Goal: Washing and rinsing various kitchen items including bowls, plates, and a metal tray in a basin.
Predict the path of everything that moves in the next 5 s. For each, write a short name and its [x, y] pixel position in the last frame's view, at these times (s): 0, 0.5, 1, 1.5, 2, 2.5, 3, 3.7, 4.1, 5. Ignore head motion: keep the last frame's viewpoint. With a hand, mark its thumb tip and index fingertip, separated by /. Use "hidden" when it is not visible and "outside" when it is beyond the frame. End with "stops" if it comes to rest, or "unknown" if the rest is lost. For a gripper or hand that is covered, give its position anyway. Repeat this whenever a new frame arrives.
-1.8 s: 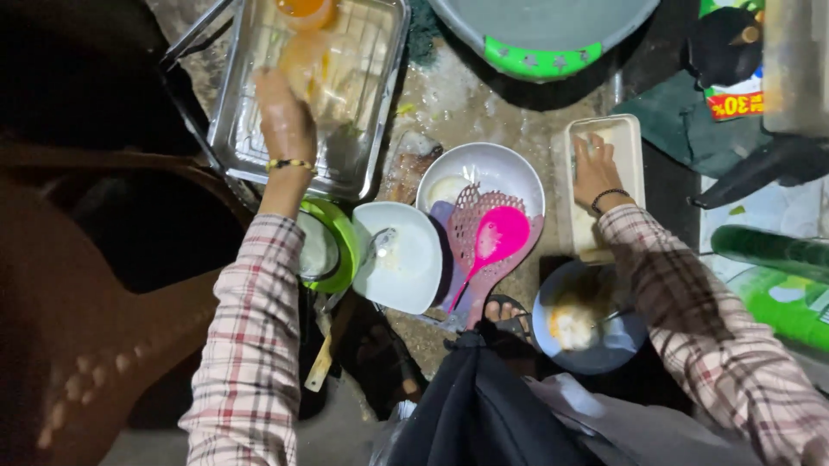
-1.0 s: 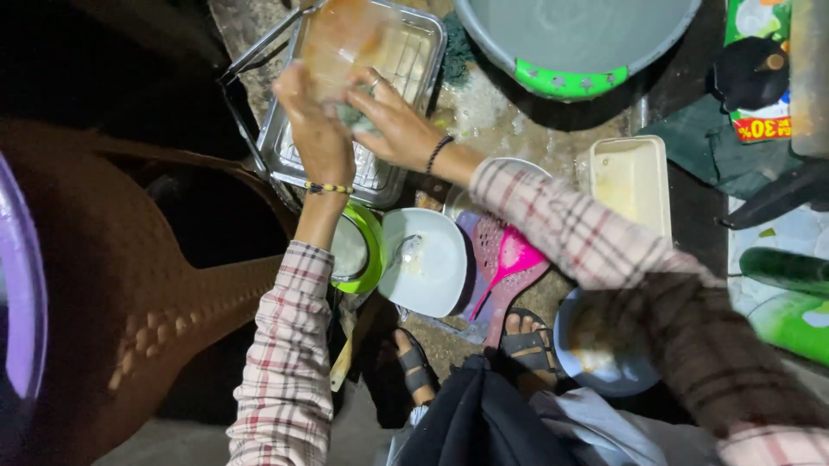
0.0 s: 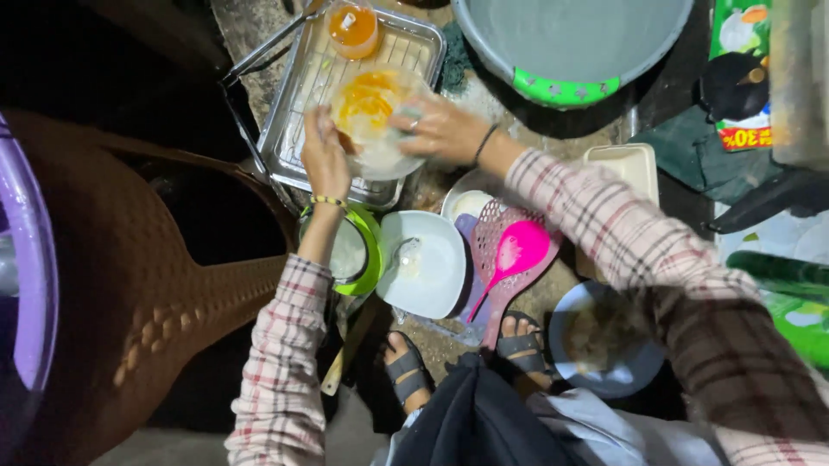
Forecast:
large clear plastic bowl: [380, 120] [373, 75] [380, 96] [366, 98] [361, 64] [381, 88] [382, 107] [391, 125] [389, 121] [449, 159]
green scouring sponge: [403, 123] [379, 156] [366, 147] [377, 131] [382, 106] [376, 144] [374, 129] [392, 117] [400, 104] [454, 110]
left hand: [325, 121]/[323, 101] [344, 114]/[303, 92] [329, 122]/[317, 91] [323, 119]/[312, 93] [337, 102]/[307, 75] [338, 114]/[325, 81] [332, 122]/[329, 104] [351, 138]/[343, 115] [338, 125]/[336, 110] [418, 177]/[418, 171]
right hand: [397, 156]/[387, 148] [373, 154]/[356, 127] [368, 150]/[352, 135] [385, 147]/[374, 136] [394, 140]/[375, 124] [387, 142]/[367, 127] [387, 132]/[370, 118] [394, 124]/[385, 112] [394, 112]/[387, 110] [451, 155]/[434, 99]

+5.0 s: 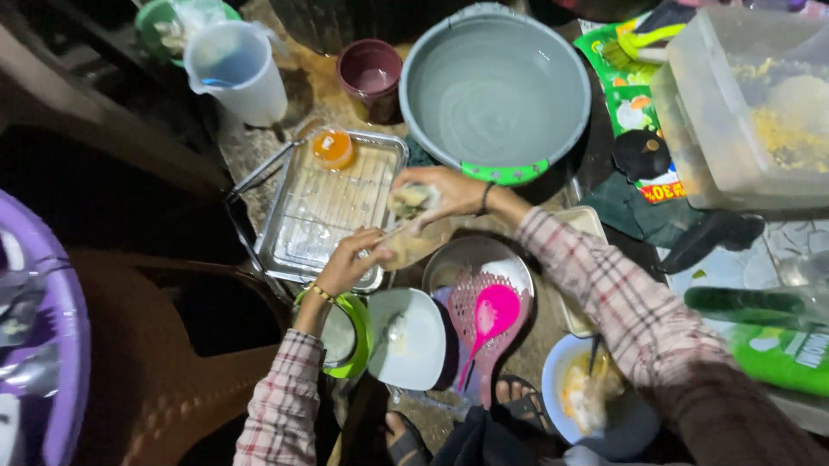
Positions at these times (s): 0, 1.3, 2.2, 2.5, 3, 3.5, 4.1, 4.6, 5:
large clear plastic bowl: [414, 238] [378, 198] [362, 221] [372, 225] [341, 182] [358, 204] [387, 215] [365, 214] [392, 198]
green scouring sponge: [412, 199] [407, 206] [358, 192] [363, 206] hidden hidden [404, 198] [402, 214] [436, 170]
left hand: [391, 257]/[391, 251] [351, 211]/[361, 208] [352, 226]/[367, 220] [356, 227]/[357, 228] [300, 204]/[310, 188] [314, 208]/[328, 200] [360, 212]/[374, 203] [315, 218]/[337, 205] [353, 232]/[344, 227]
right hand: [414, 235]/[395, 193] [401, 219]/[398, 187] [346, 201]/[347, 177] [345, 209]/[345, 178] [387, 150]/[383, 147] unknown

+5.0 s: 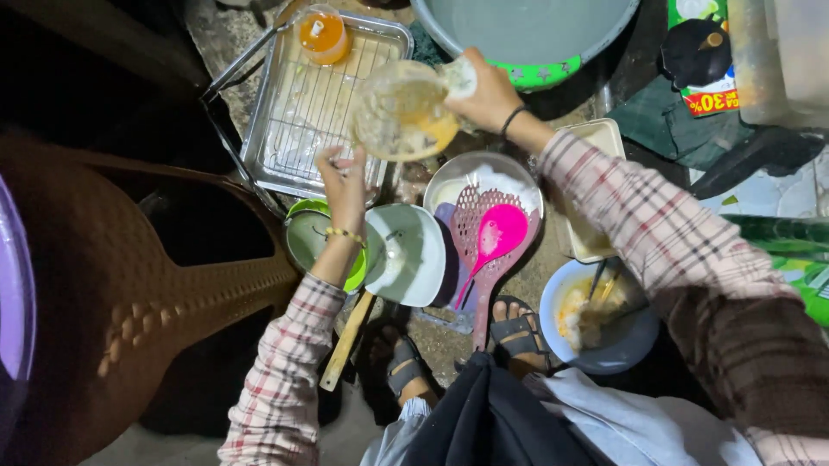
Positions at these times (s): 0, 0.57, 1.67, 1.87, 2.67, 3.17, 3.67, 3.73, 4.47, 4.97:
large clear plastic bowl: [404, 113] [402, 123] [400, 266] stops
green scouring sponge: [457, 79] [406, 117] [569, 180] [595, 188] [590, 189] [588, 190] [576, 181] [577, 180] [588, 162] [391, 120]
small clear plastic cup: [321, 35] [321, 35] [321, 35] [321, 35] [330, 48] [339, 135] [347, 166] stops
small white chopper blade: [316, 28] [316, 28] [316, 28] [316, 28] [316, 28] [316, 28] [329, 80] [331, 86] [347, 146] [363, 132]
left hand: [360, 151]/[349, 146] [375, 169]/[351, 123] [399, 253]/[384, 226] [381, 190]/[367, 172] [307, 64]/[305, 52] [318, 131]/[326, 129] [352, 165]/[346, 155] [352, 162]/[343, 152] [358, 150]/[343, 147] [372, 141]/[357, 129]
right hand: [447, 106]/[456, 76] [418, 115]/[422, 74] [575, 180]/[559, 158] [599, 187]/[599, 164] [584, 214]/[574, 182] [566, 219]/[565, 181] [556, 218]/[558, 176] [559, 218]/[558, 175] [571, 178]/[593, 149] [387, 124]/[380, 84]

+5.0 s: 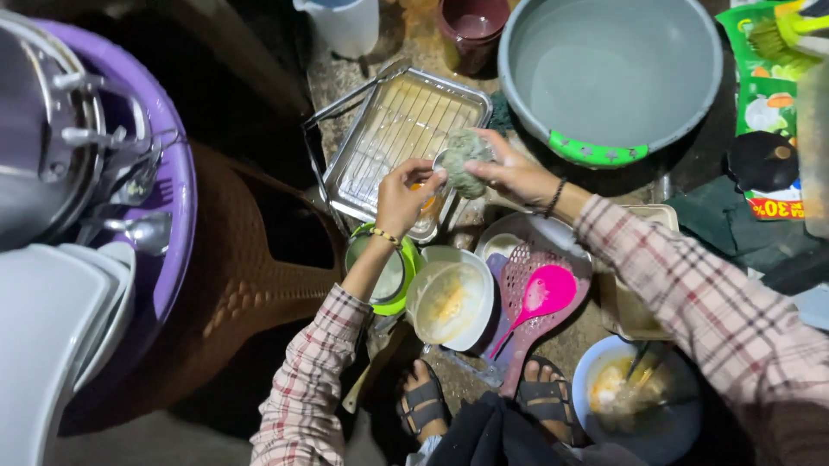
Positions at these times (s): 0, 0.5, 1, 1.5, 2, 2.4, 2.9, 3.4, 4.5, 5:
green scouring sponge: [466, 162] [447, 166] [452, 154] [450, 177] [553, 177] [654, 255] [629, 291] [627, 292] hidden hidden
small clear plastic cup: [424, 207] [424, 207] [424, 207] [424, 207] [424, 207] [424, 207] [424, 200] [415, 154] [449, 134] [455, 133]
small white chopper blade: [438, 168] [427, 187] [428, 183] [413, 170] [405, 207] [439, 316] stops
left hand: [444, 177]/[433, 165] [437, 202]/[423, 194] [432, 199]/[424, 194] [418, 173]/[412, 172] [409, 229]/[402, 215] [428, 230]/[429, 223] [409, 197]/[404, 202] [401, 156]/[392, 144] [431, 134]/[424, 132] [429, 138]/[449, 113]
right hand: [463, 164]/[462, 131] [458, 179]/[451, 151] [459, 162]/[450, 147] [450, 184]/[451, 164] [555, 175]/[556, 156] [652, 246]/[656, 233] [623, 291]/[633, 274] [621, 292]/[629, 275] [519, 87]/[516, 83] [509, 80]/[493, 98]

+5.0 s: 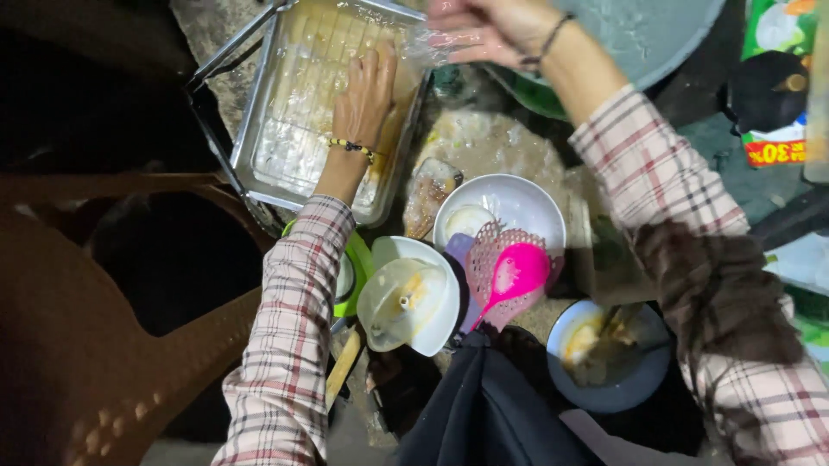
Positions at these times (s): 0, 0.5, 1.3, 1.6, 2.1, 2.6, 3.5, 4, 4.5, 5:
green scouring sponge: hidden [589, 232] [490, 131] [402, 171] hidden hidden hidden [435, 94] [429, 157] [544, 122]
small clear plastic cup: [395, 67] [327, 86] [384, 117] [388, 132] [343, 71] [434, 29] [432, 62] [431, 80] [448, 98] [460, 112]
left hand: [363, 76]/[384, 39] [310, 73]/[277, 63] [368, 106]/[352, 79] [362, 119]/[367, 91] [506, 14]/outside outside [393, 101]/[404, 56] [402, 35]/[446, 47] [399, 45]/[409, 16] [443, 136]/[415, 109]
right hand: outside/[439, 11] [600, 247]/[593, 222] [489, 166]/[501, 109] [413, 173]/[372, 145] [412, 61]/[405, 22] unknown

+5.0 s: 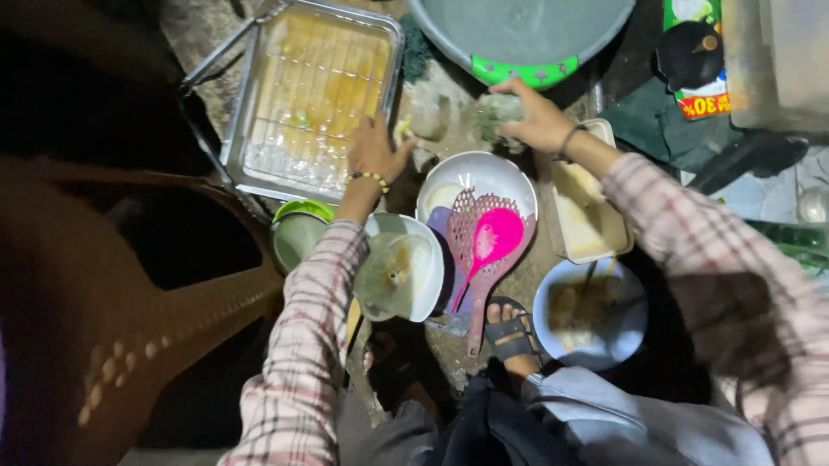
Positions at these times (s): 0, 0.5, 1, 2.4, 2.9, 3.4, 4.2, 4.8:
green scouring sponge: [499, 115] [560, 182] [501, 124] [347, 108] [350, 152] [348, 132] [352, 122] [378, 137]
small clear plastic cup: [425, 114] [408, 117] [387, 120] [336, 122] [344, 160] [340, 126] [358, 139] [327, 123]
left hand: [412, 137]/[384, 115] [415, 102]/[407, 61] [366, 97]/[363, 87] [332, 122]/[310, 95] [336, 120]/[349, 115] [320, 109]/[326, 95] [339, 130]/[325, 104] [313, 125]/[286, 114]
right hand: [499, 129]/[492, 89] [550, 197]/[563, 170] [502, 145]/[516, 96] [347, 123]/[351, 110] [376, 148]/[346, 167] [349, 138]/[345, 128] [356, 129]/[333, 88] [368, 108]/[371, 107]

